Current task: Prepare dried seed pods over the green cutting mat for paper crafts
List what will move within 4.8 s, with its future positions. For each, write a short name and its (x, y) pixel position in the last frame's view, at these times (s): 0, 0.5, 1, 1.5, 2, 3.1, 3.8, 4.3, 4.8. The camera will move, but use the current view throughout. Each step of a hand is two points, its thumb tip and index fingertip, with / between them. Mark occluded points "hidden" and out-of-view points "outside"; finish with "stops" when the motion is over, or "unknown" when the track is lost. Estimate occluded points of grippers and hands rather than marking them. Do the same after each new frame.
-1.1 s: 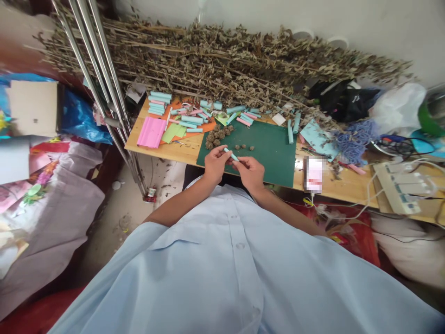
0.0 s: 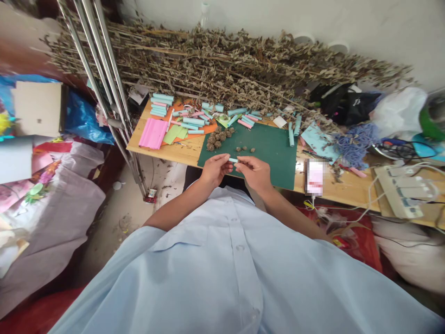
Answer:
left hand: (232, 154)/(230, 156) (238, 162)/(235, 160) (237, 164)/(238, 165) (238, 165)/(237, 169) (237, 165)/(239, 168) (241, 165)/(242, 164) stops

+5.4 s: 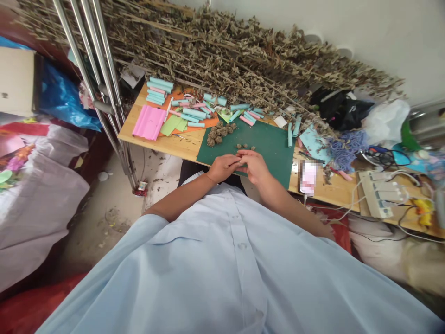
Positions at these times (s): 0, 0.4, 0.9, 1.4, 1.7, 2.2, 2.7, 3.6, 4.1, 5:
left hand: (241, 163)/(243, 161) (241, 163)/(242, 161) (241, 163)/(241, 161) (243, 164)/(243, 162) (242, 164)/(242, 163) (243, 163)/(243, 163) (243, 163)/(244, 162) (242, 163)/(244, 162) (242, 163)/(243, 161) (237, 155)/(235, 154)
right hand: (241, 162)/(238, 153) (242, 160)/(242, 154) (241, 160)/(241, 156) (240, 162)/(241, 157) (239, 164)/(239, 155) (239, 162)/(238, 154) (239, 162)/(238, 155) (240, 162)/(237, 155) (243, 161)/(243, 158) (246, 161)/(244, 160)

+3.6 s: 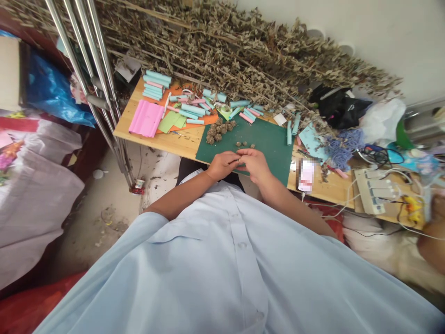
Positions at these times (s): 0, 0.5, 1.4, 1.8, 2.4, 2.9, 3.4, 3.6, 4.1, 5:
light blue paper tube: hidden (239, 159) (231, 156) (235, 153) (233, 155) (220, 147) (219, 150) (216, 151) (227, 154) (246, 159)
left hand: (241, 162)/(244, 161) (242, 162)/(243, 160) (237, 153)/(235, 153) (235, 143)/(230, 146) (231, 147)/(225, 151) (216, 142)/(210, 147) (214, 145)/(209, 148) (212, 144)/(208, 149) (226, 147)/(222, 153) (245, 154)/(237, 161)
right hand: (240, 161)/(237, 154) (243, 160)/(243, 156) (246, 160)/(244, 159) (236, 163)/(237, 152) (249, 154)/(244, 154) (223, 181)/(219, 162) (231, 168)/(229, 149) (235, 177)/(228, 163) (240, 167)/(233, 156) (251, 158)/(248, 155)

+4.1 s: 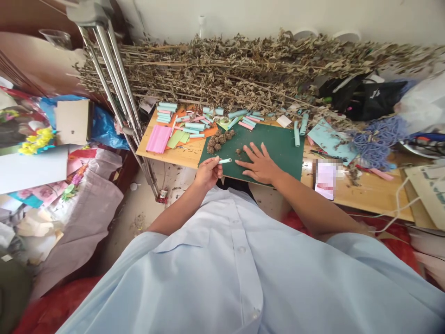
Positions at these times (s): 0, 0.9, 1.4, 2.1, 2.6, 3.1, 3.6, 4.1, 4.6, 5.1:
light blue paper tube: (224, 161) (242, 165) (244, 166) (246, 167) (249, 166) (251, 166) (253, 168) (245, 169) (235, 170) (234, 170)
left hand: (221, 155)/(220, 161) (239, 160)/(235, 167) (242, 161)/(237, 168) (243, 162)/(239, 168) (245, 162)/(239, 169) (247, 162)/(242, 166) (248, 162)/(245, 165) (242, 166)/(239, 167) (233, 170)/(230, 170) (235, 170)/(235, 172)
right hand: (243, 173)/(235, 163) (246, 164)/(244, 161) (265, 165)/(260, 158) (263, 170)/(255, 166) (263, 172)/(255, 167) (263, 170)/(261, 159) (263, 170)/(260, 167) (252, 168)/(251, 165) (240, 166)/(241, 164) (237, 167)/(239, 166)

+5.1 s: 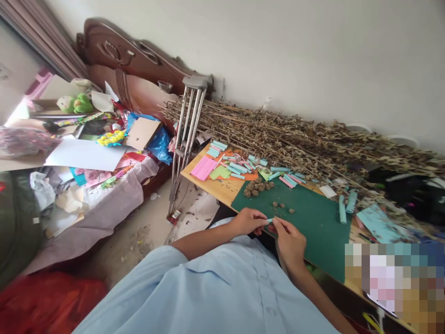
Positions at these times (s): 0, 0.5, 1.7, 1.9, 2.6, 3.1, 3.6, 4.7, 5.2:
pink paper tube: (286, 182) (286, 182) (286, 182) (286, 182) (286, 182) (286, 182) (286, 182) (283, 181) (268, 212)
left hand: (273, 222)/(269, 223) (272, 225)/(271, 227) (213, 155)/(216, 154) (211, 152)/(214, 152) (231, 165)/(231, 166) (266, 209)/(266, 211) (266, 211)/(266, 213) (266, 211)/(266, 213) (272, 214)/(273, 212)
right hand: (274, 218)/(274, 218) (275, 220)/(276, 220) (285, 217)/(282, 215) (284, 217)/(282, 216) (285, 217)/(282, 216) (294, 213)/(289, 211) (289, 189)/(287, 185) (286, 187)/(285, 181) (270, 217)/(267, 214)

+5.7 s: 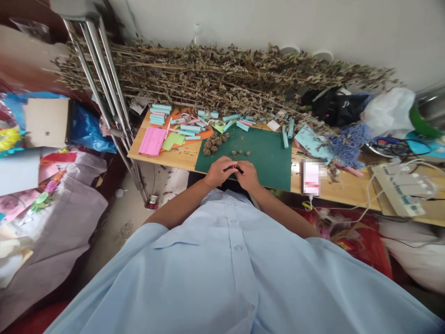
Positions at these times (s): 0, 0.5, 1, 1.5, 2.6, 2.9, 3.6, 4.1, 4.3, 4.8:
round dried seed pod: (248, 153) (248, 153) (248, 153) (248, 153) (248, 153) (248, 153) (248, 153) (245, 156) (242, 159) (240, 159)
right hand: (232, 167)/(230, 167) (231, 169)/(229, 168) (231, 168)/(232, 165) (231, 168)/(229, 167) (232, 166)/(231, 165) (235, 165)/(234, 163) (247, 154)/(247, 154) (245, 157)/(245, 156) (244, 157)/(243, 157) (241, 159)/(241, 157)

